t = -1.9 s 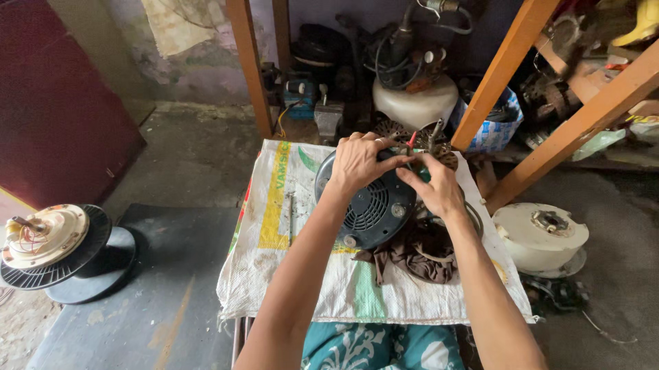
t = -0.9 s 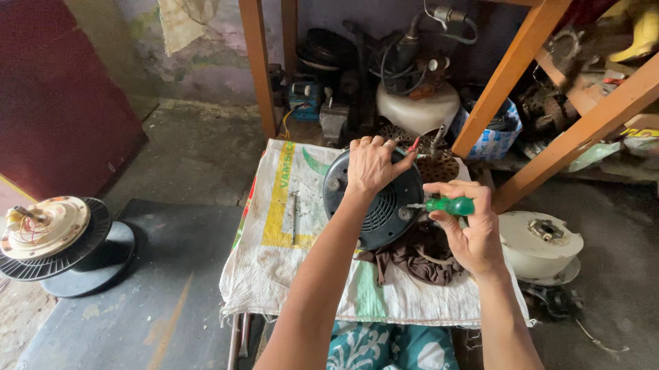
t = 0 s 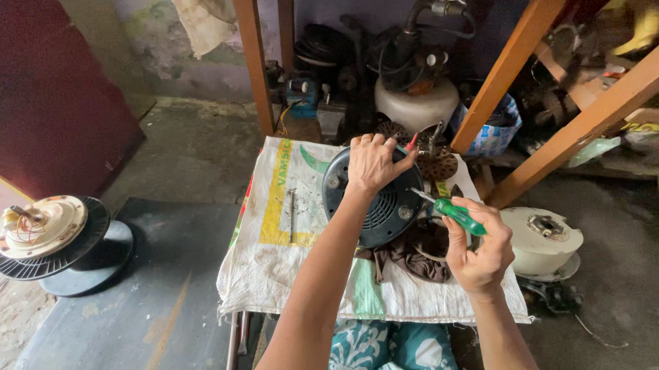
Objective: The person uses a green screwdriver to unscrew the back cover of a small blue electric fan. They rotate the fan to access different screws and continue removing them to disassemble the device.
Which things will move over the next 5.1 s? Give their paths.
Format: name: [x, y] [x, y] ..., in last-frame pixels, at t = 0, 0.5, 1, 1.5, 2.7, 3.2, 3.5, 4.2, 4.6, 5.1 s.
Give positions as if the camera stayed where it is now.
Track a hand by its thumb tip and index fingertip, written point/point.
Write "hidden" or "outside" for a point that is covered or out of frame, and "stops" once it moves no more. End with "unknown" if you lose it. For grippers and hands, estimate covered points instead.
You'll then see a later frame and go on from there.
green-handled screwdriver: [451, 212] [442, 217] [440, 217] [437, 216] [431, 210] [428, 204] [427, 200] [400, 205] [400, 219] [407, 210]
right hand: [446, 216]/[477, 211] [436, 222]/[464, 222] [433, 222]/[460, 220] [431, 222]/[455, 220] [417, 214]/[424, 209] [393, 230]/[390, 219] [410, 207]/[417, 201] [384, 235]/[375, 224] [377, 247]/[377, 241] [393, 240]/[390, 227]

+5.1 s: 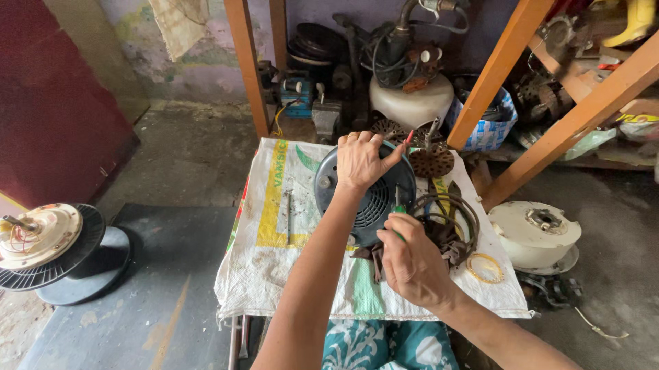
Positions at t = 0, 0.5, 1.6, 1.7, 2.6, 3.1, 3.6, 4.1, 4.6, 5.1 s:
green-handled screwdriver: [398, 210] [411, 196] [413, 204] [408, 198] [403, 219] [417, 201] [400, 208] [402, 209] [404, 211] [407, 195]
right hand: [386, 240]/[382, 227] [408, 205]/[416, 197] [401, 210]/[417, 201] [402, 204]/[417, 192] [396, 232]/[406, 216] [400, 205]/[412, 201] [398, 213]/[386, 200] [399, 225]/[393, 200] [383, 216]/[387, 202] [414, 211]/[413, 195]

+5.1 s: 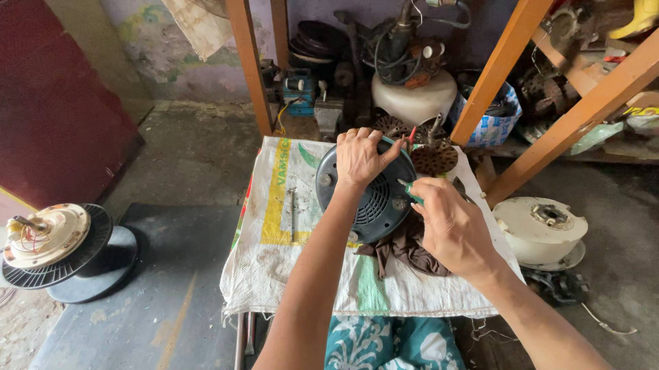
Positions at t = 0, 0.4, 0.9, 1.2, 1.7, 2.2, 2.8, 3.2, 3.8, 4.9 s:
small blue electric fan with black vented cover: [366, 192] [366, 193] [366, 194] [367, 194] [366, 194] [352, 187] [351, 189] [368, 191] [358, 189] [362, 184]
green-handled screwdriver: [411, 190] [408, 195] [406, 201] [409, 201] [418, 203] [455, 225] [390, 219] [425, 197] [414, 218] [411, 223]
left hand: [402, 142]/[378, 140] [403, 144]/[378, 141] [404, 145]/[379, 141] [403, 145]/[380, 141] [402, 144]/[378, 141] [363, 133]/[345, 132] [328, 136]/[315, 146] [338, 166]/[321, 176] [331, 190]/[303, 185] [371, 214]/[353, 200]
right hand: [418, 206]/[417, 189] [393, 205]/[400, 193] [391, 204]/[408, 195] [391, 201]/[416, 197] [400, 198]/[429, 208] [446, 192]/[452, 192] [364, 231]/[382, 219] [404, 214]/[412, 189] [402, 207]/[401, 198] [436, 192]/[426, 206]

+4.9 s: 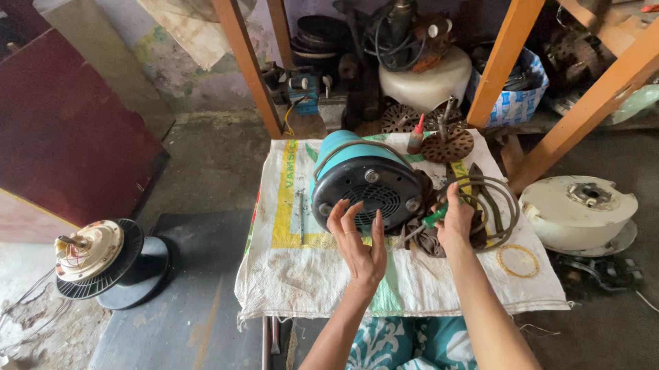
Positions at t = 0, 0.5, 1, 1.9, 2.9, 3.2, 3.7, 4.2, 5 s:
green-handled screwdriver: [430, 219] [383, 183] [395, 198] [403, 215] [376, 227] stops
left hand: [377, 215]/[357, 202] [345, 330]/[349, 293] [355, 367]/[362, 309] [359, 204]/[364, 199] [363, 203]/[362, 193] stops
right hand: [454, 184]/[446, 200] [402, 153]/[408, 161] [389, 154]/[393, 160] [412, 217]/[427, 214] [370, 247]/[378, 244] [369, 247]/[376, 243] [365, 250]/[371, 246] stops

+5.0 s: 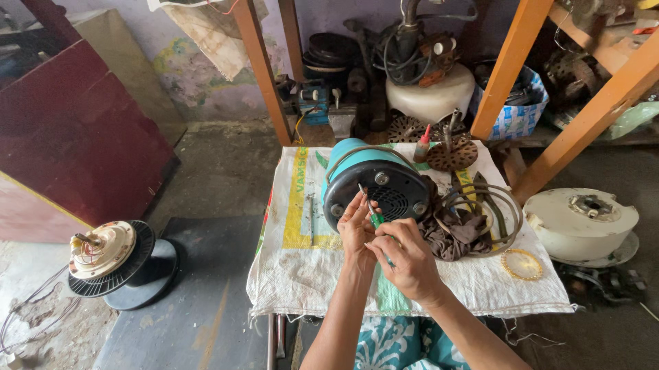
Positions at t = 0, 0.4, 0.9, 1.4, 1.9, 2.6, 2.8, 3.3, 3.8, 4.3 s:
green-handled screwdriver: [377, 220] [378, 213] [386, 204] [397, 201] [406, 194] [390, 196] [396, 200] [389, 195] [400, 196] [396, 196]
left hand: [365, 202]/[365, 192] [356, 202]/[348, 187] [367, 203]/[369, 142] [378, 200]/[379, 141] [378, 199]/[378, 140] [377, 199]/[377, 140] [376, 199]/[376, 140] [376, 200]/[374, 141] [376, 200]/[374, 141] [392, 185]/[374, 138]
right hand: [369, 247]/[375, 242] [372, 236]/[381, 229] [384, 224]/[390, 208] [396, 215]/[401, 204] [406, 197]/[416, 197] [395, 209]/[403, 208] [393, 201]/[404, 201] [402, 216]/[403, 208] [398, 199]/[407, 205] [397, 205]/[407, 193]

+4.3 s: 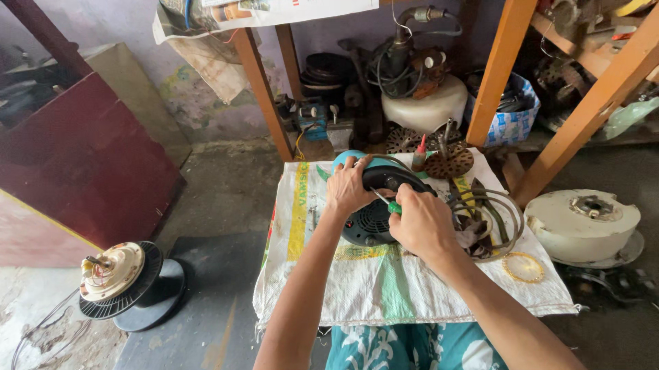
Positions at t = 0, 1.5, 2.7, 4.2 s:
green-handled screwdriver: [392, 206] [400, 207] [398, 211] [414, 227]
left hand: [389, 196]/[369, 152] [380, 201]/[377, 154] [377, 198]/[374, 159] [369, 206]/[365, 168]
right hand: [394, 214]/[402, 202] [407, 224]/[399, 206] [399, 219]/[406, 213] [419, 233]/[420, 223]

